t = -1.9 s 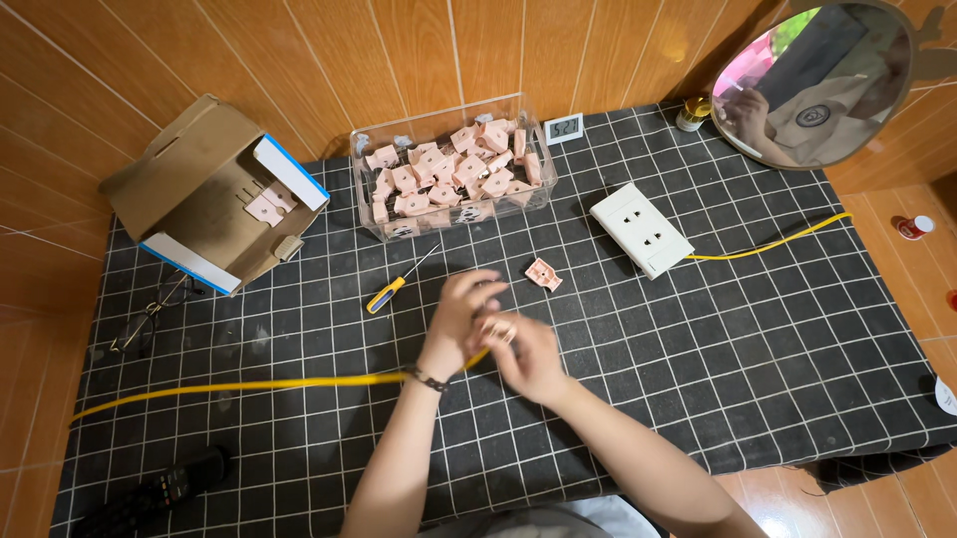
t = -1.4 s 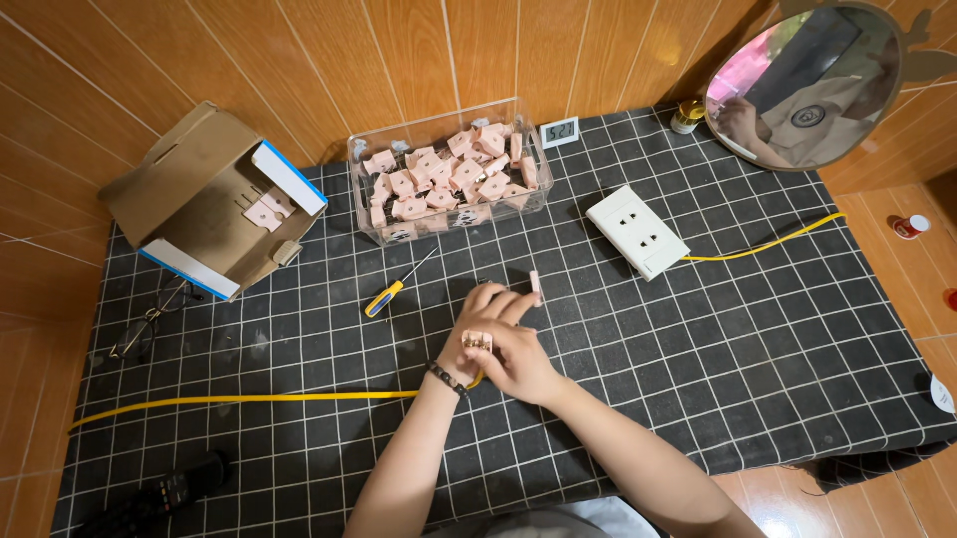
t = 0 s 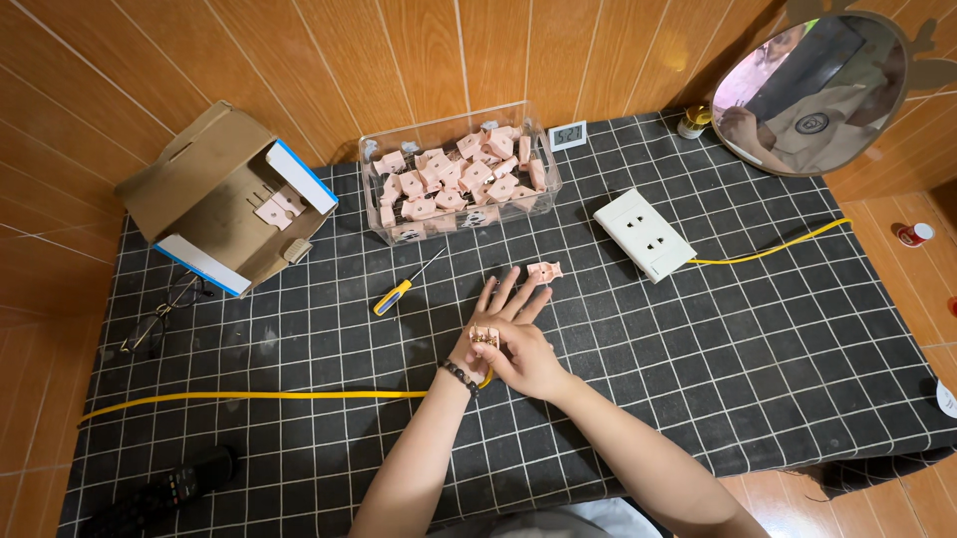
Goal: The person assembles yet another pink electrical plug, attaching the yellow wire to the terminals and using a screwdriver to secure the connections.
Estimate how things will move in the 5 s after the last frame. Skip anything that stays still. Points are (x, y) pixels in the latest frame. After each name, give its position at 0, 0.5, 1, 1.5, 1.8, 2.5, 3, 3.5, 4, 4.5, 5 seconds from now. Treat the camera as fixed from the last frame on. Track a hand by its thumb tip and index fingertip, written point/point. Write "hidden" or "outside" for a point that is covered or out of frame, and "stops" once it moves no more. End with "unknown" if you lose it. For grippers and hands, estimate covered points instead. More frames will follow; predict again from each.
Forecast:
pink plug body with metal prongs: (484, 336) (487, 332) (487, 334) (499, 315) (514, 286) (509, 298) (510, 300) (515, 294) (463, 391) (459, 391) (463, 379)
pink plug cover: (544, 272) (523, 273) (501, 275) (478, 276) (471, 282) (507, 295) (508, 297) (515, 291) (463, 391) (459, 391) (463, 379)
left hand: (543, 350)/(550, 293) (532, 330)/(539, 307) (524, 324)/(535, 295) (499, 288)/(473, 261) (477, 296)/(467, 270) (505, 313)/(508, 284) (501, 313)/(507, 288) (504, 315)/(512, 294) (488, 297)/(492, 284) (491, 299)/(496, 293) (487, 295)/(481, 296)
right hand: (474, 345)/(465, 335) (477, 342)/(467, 330) (477, 343)/(466, 330) (490, 322)/(476, 318) (508, 285)/(493, 285) (502, 298)/(491, 294) (503, 310)/(489, 296) (498, 304)/(497, 289) (453, 399)/(435, 379) (453, 399)/(438, 383) (458, 390)/(440, 367)

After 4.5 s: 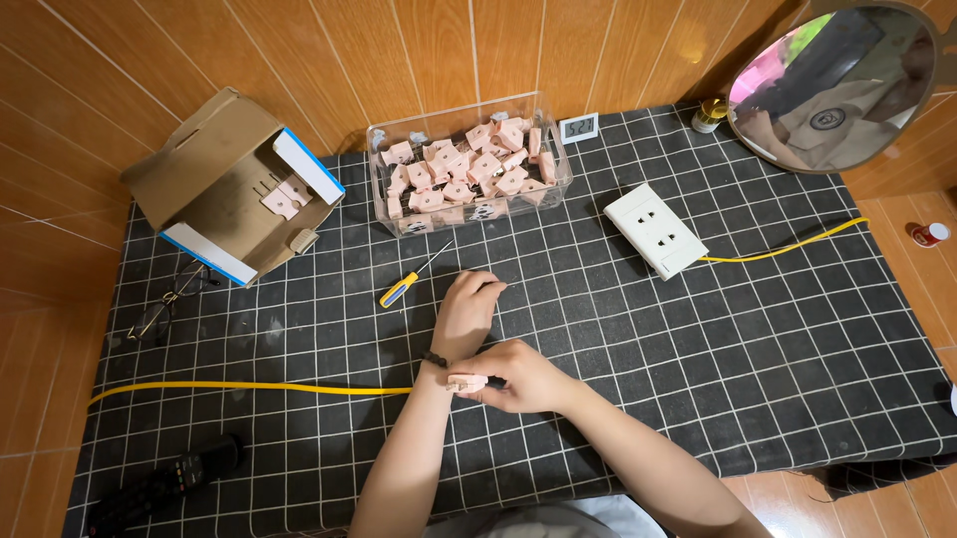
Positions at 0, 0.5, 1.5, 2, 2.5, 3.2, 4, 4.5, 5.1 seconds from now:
pink plug body with metal prongs: (467, 384) (470, 372) (513, 285) (507, 288) (459, 269) (459, 270) (464, 274) (499, 290) (499, 289)
pink plug cover: (467, 384) (470, 372) (513, 283) (507, 287) (459, 269) (459, 270) (464, 272) (498, 288) (497, 289)
long yellow wire: (308, 387) (309, 390) (305, 369) (301, 367) (299, 362) (294, 369) (293, 370) (294, 379) (296, 378)
left hand: (499, 292)/(504, 286) (494, 288)/(488, 289) (501, 297)/(507, 290) (513, 298)/(507, 277) (461, 274)/(459, 256) (462, 271)/(461, 253) (468, 276)/(470, 261) (501, 291)/(501, 274) (500, 291)/(499, 269)
right hand: (460, 392)/(445, 375) (465, 383)/(447, 360) (495, 297)/(496, 272) (496, 306)/(503, 254) (506, 295)/(504, 271) (478, 316)/(482, 284) (512, 281)/(513, 278) (507, 280)/(504, 280) (507, 280)/(498, 286)

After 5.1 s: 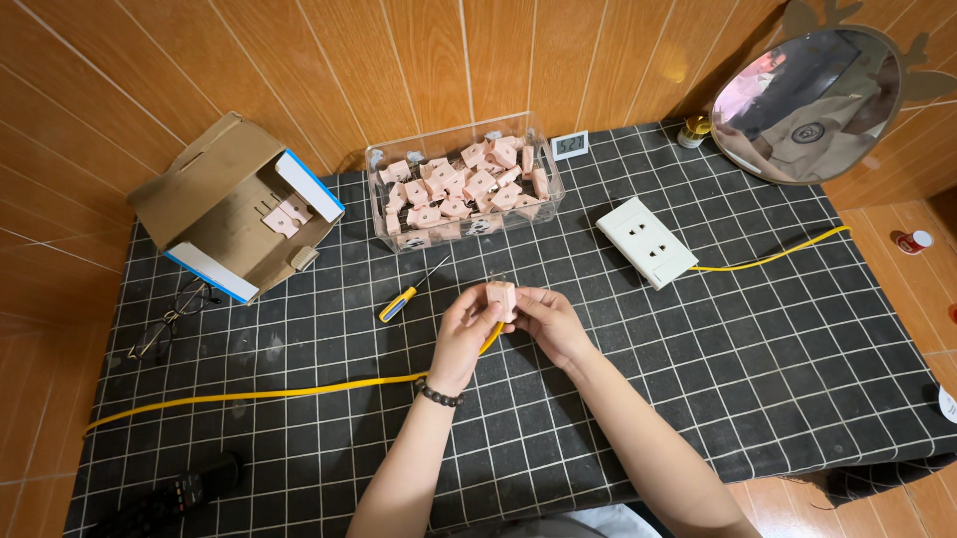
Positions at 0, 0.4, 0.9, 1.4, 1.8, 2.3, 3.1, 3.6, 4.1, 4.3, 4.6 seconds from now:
pink plug body with metal prongs: (501, 300) (496, 293) (524, 279) (577, 252) (570, 254) (558, 259) (547, 265) stops
pink plug cover: (499, 300) (496, 293) (524, 279) (577, 252) (570, 254) (558, 259) (546, 265) stops
long yellow wire: (302, 392) (304, 390) (311, 382) (337, 372) (337, 382) (334, 381) stops
yellow-handled screwdriver: (408, 293) (408, 293) (408, 293) (434, 284) (497, 302) (495, 310) (488, 296) stops
left hand: (502, 301)/(501, 280) (497, 300)/(492, 283) (453, 287)/(454, 274) (413, 283)/(424, 277) (495, 316)/(491, 297) (495, 318)/(491, 310) (491, 303)/(488, 292) (474, 297)/(473, 287) (485, 300)/(485, 283) (477, 296)/(472, 278) (468, 295)/(464, 282)
right hand: (509, 291)/(500, 297) (492, 307)/(495, 292) (524, 280)/(512, 281) (569, 254)/(565, 256) (560, 262)/(560, 260) (550, 272)/(555, 264) (539, 274)/(554, 262) stops

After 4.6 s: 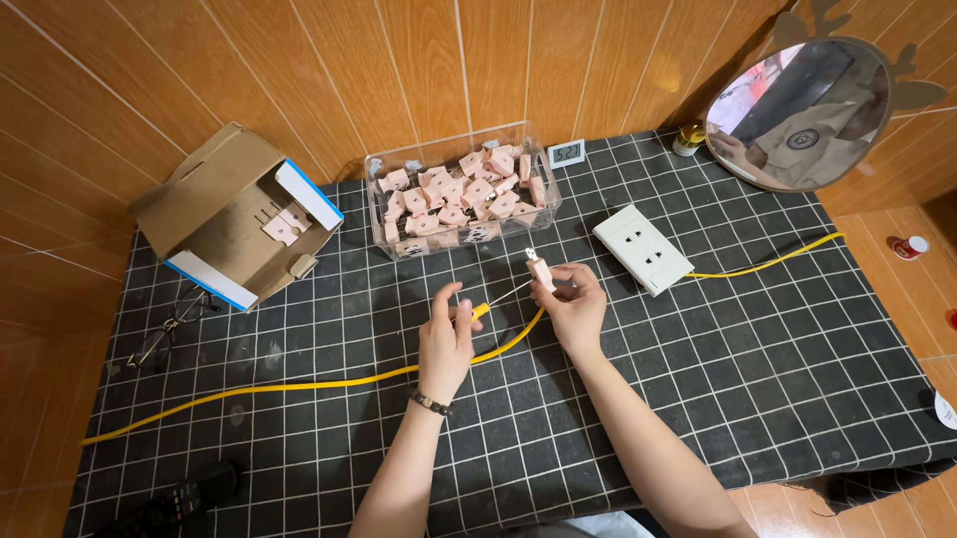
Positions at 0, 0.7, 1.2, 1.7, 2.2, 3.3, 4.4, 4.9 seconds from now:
pink plug body with metal prongs: (540, 275) (542, 274) (541, 273) (551, 260) (547, 259) (541, 267) (552, 265) (522, 318)
pink plug cover: (538, 275) (541, 274) (539, 273) (551, 260) (547, 259) (538, 267) (550, 265) (522, 318)
long yellow wire: (329, 384) (329, 384) (329, 383) (329, 385) (329, 383) (328, 379) (322, 383) (301, 441)
yellow-handled screwdriver: (483, 308) (486, 304) (486, 308) (481, 304) (489, 309) (483, 305) (435, 317) (435, 317)
left hand: (463, 304)/(459, 290) (483, 312)/(490, 305) (477, 307)/(480, 300) (482, 313)/(476, 299) (492, 314)/(489, 304) (476, 300)/(488, 325) (539, 353)/(548, 350) (530, 341)/(527, 314)
right hand: (533, 282)/(549, 271) (536, 281)/(551, 271) (533, 283)/(548, 271) (543, 270)/(548, 257) (542, 274)/(544, 260) (531, 280)/(545, 264) (559, 263)/(551, 253) (514, 317)/(513, 318)

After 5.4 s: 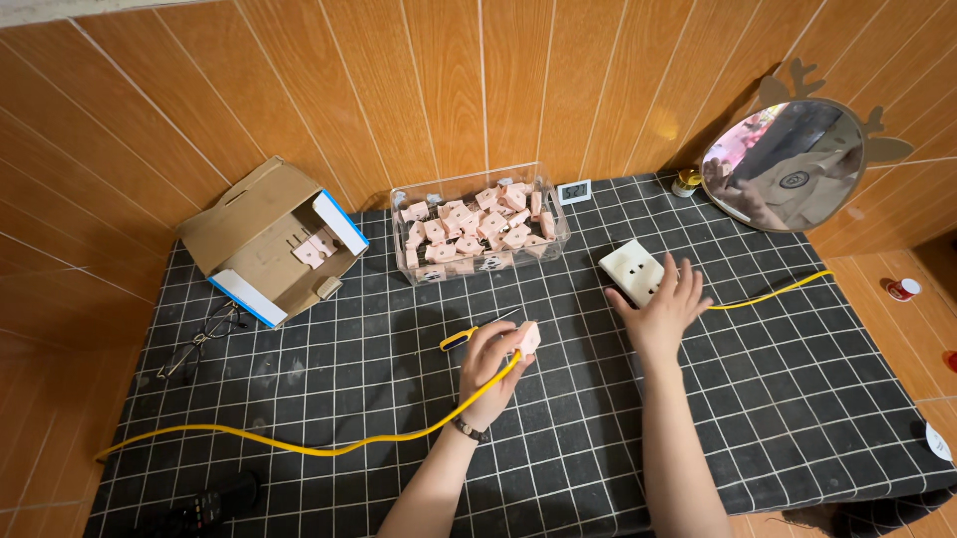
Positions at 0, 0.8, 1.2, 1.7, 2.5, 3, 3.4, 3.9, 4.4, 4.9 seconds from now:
long yellow wire: (321, 453) (313, 416) (318, 403) stops
white power strip with yellow cord: (641, 279) (527, 334) stops
left hand: (530, 352)/(525, 333) (523, 343)/(514, 329) (526, 331)/(519, 320) (530, 347)/(513, 319) (530, 358)/(503, 312) (529, 355)/(504, 311) (532, 356)/(505, 309) (530, 356)/(505, 310) (531, 354)/(505, 308) (529, 353)/(501, 295)
right hand: (611, 294)/(668, 255) (536, 371)/(528, 304) (537, 372)/(529, 305) (531, 369)/(536, 294) (528, 364)/(532, 303) (532, 363)/(530, 302) (533, 363)/(531, 302) (532, 363)/(530, 302) (531, 361)/(530, 300) (533, 363)/(534, 292)

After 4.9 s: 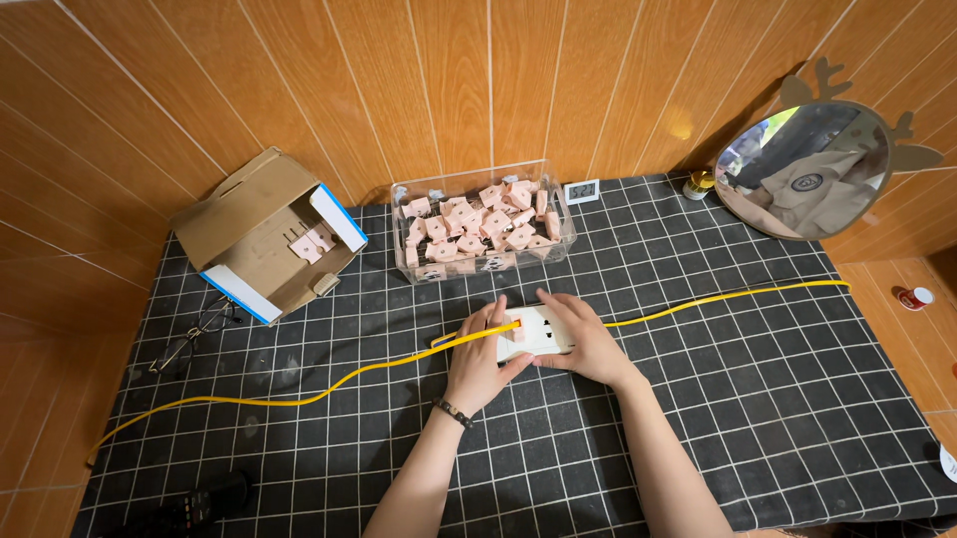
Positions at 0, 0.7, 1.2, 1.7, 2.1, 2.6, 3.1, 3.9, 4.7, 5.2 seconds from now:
left hand: (529, 356)/(503, 295) (532, 355)/(505, 296) (531, 357)/(510, 311) (530, 355)/(509, 310) (531, 355)/(508, 308) (531, 356)/(507, 310) (532, 356)/(507, 305) (531, 355)/(513, 323) (533, 357)/(508, 309) (532, 355)/(510, 309)

